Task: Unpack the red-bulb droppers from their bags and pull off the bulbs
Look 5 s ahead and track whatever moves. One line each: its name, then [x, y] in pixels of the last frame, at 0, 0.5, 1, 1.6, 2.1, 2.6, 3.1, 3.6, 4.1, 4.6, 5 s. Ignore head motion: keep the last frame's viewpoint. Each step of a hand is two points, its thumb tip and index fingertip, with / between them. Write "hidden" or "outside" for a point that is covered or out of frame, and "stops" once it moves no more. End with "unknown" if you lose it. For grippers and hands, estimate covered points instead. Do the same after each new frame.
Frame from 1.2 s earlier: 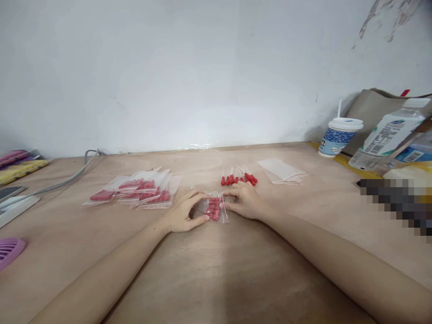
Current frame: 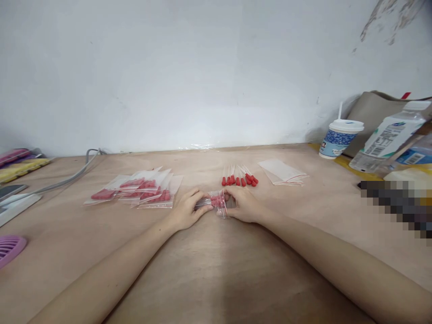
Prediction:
bunch of red-bulb droppers: hidden hidden [225, 195] [226, 195] [258, 149] [242, 175] hidden hidden hidden hidden hidden
bunch of red-bulb droppers: hidden hidden hidden hidden [219, 201] [219, 201] [219, 201] [220, 203] [223, 202] [234, 199] [241, 190]
left hand: [211, 206]/[211, 200] [212, 205]/[211, 200] [212, 206]/[210, 200] [211, 205]/[210, 200] [211, 205]/[210, 200] [211, 206]/[210, 200] [211, 205]/[211, 199] [213, 210]/[214, 202] [214, 214]/[216, 194] [213, 208]/[218, 194] [212, 210]/[218, 195]
right hand: [220, 211]/[222, 201] [222, 210]/[221, 199] [229, 203]/[226, 197] [226, 194]/[230, 190] [263, 150]/[261, 147] [244, 177]/[234, 176] [238, 190]/[237, 189] [224, 211]/[224, 204] [225, 212]/[225, 202] [234, 206]/[235, 197] [245, 189]/[247, 187]

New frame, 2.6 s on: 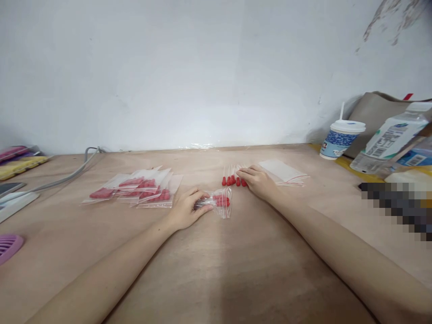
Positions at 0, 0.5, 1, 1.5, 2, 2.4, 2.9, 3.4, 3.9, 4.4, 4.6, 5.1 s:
bunch of red-bulb droppers: [219, 202] [219, 202] [220, 203] [223, 202] [234, 200] [241, 191] [258, 160] [249, 174] [251, 175] [253, 177] stops
left hand: [211, 206]/[210, 199] [211, 205]/[210, 199] [213, 210]/[214, 202] [214, 214]/[216, 194] [212, 209]/[218, 194] stops
right hand: [244, 177]/[235, 176] [238, 190]/[237, 190] [224, 212]/[224, 204] [225, 212]/[225, 202] [234, 206]/[235, 197] [245, 190]/[247, 187] [260, 165]/[255, 160] [249, 175]/[242, 172] [251, 175]/[249, 174] [256, 173]/[253, 174] [257, 171]/[255, 174] [260, 168]/[258, 173]

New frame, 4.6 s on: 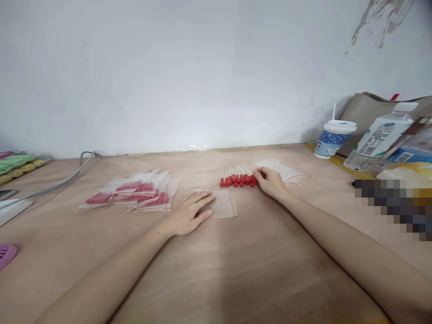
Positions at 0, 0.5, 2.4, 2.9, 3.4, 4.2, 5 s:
clear zip bag: [216, 204] [216, 204] [247, 172] [283, 169] stops
clear zip bag: [140, 184] [140, 184] [140, 184] [150, 181] [160, 179] [199, 185] [202, 185]
right hand: [255, 172]/[253, 174] [257, 169]/[256, 174] [266, 171]/[270, 172] [298, 163]/[305, 163] [255, 183]/[255, 183] [225, 195]/[222, 197] [224, 195]/[224, 198]

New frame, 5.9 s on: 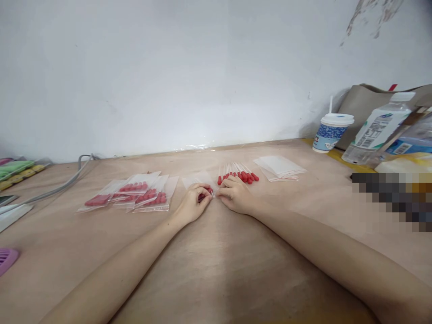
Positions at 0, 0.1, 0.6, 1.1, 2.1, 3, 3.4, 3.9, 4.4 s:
clear zip bag: [199, 184] [200, 185] [199, 183] [200, 183] [208, 203] [214, 201] stops
bunch of red-bulb droppers: hidden hidden hidden hidden hidden hidden hidden [221, 198] [228, 192]
left hand: [211, 196]/[211, 198] [211, 195]/[211, 198] [211, 194]/[211, 198] [211, 196]/[212, 198] [207, 195]/[209, 191] [215, 210]/[213, 195] [216, 216]/[214, 194] stops
right hand: [221, 194]/[217, 198] [220, 194]/[216, 198] [219, 193]/[217, 194] [216, 193]/[217, 198] [229, 198]/[230, 203] [226, 211]/[224, 199] [223, 199]/[223, 199] [219, 208]/[217, 199] [227, 196]/[228, 194]

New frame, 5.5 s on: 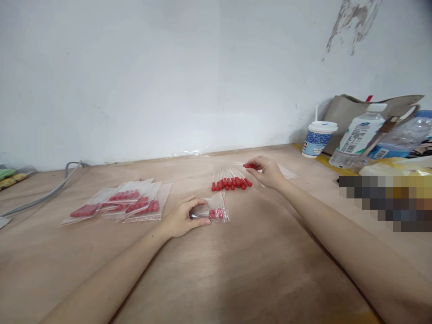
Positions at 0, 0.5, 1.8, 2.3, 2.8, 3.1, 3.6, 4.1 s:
bunch of red-bulb droppers: [246, 166] [242, 174] [232, 178] hidden hidden hidden hidden hidden
bunch of red-bulb droppers: [211, 213] [211, 213] [211, 213] [211, 213] [212, 216] [219, 210] [240, 190] [207, 198]
left hand: [210, 221]/[208, 204] [209, 221]/[209, 205] [209, 221]/[209, 205] [210, 222]/[210, 204] [209, 224]/[211, 199] [206, 215]/[212, 198] [208, 223]/[212, 199] [206, 189]/[210, 193]
right hand: [247, 168]/[245, 166] [245, 177]/[239, 176] [234, 180]/[228, 181] [224, 210]/[223, 207] [220, 224]/[220, 219] [226, 217]/[223, 208] [243, 184]/[243, 182] [216, 208]/[206, 208]

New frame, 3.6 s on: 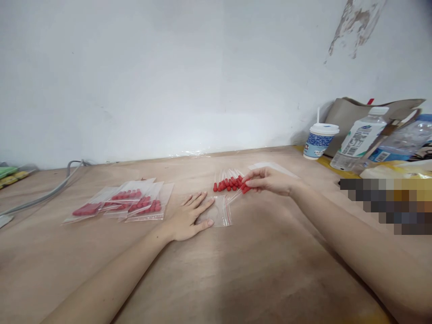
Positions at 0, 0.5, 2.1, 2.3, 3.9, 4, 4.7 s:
clear zip bag: [209, 212] [206, 212] [206, 212] [206, 212] hidden [270, 172] [272, 172]
bunch of red-bulb droppers: [242, 191] [210, 198] [209, 178] [208, 181] [212, 183] stops
left hand: [211, 223]/[215, 199] [208, 189]/[212, 194] [217, 177]/[212, 172] [216, 180]/[210, 177] [195, 215]/[197, 197] [195, 215]/[196, 198] [140, 203]/[143, 193]
right hand: [245, 185]/[245, 183] [219, 208]/[209, 208] [226, 221]/[221, 214] [226, 221]/[221, 214] unknown

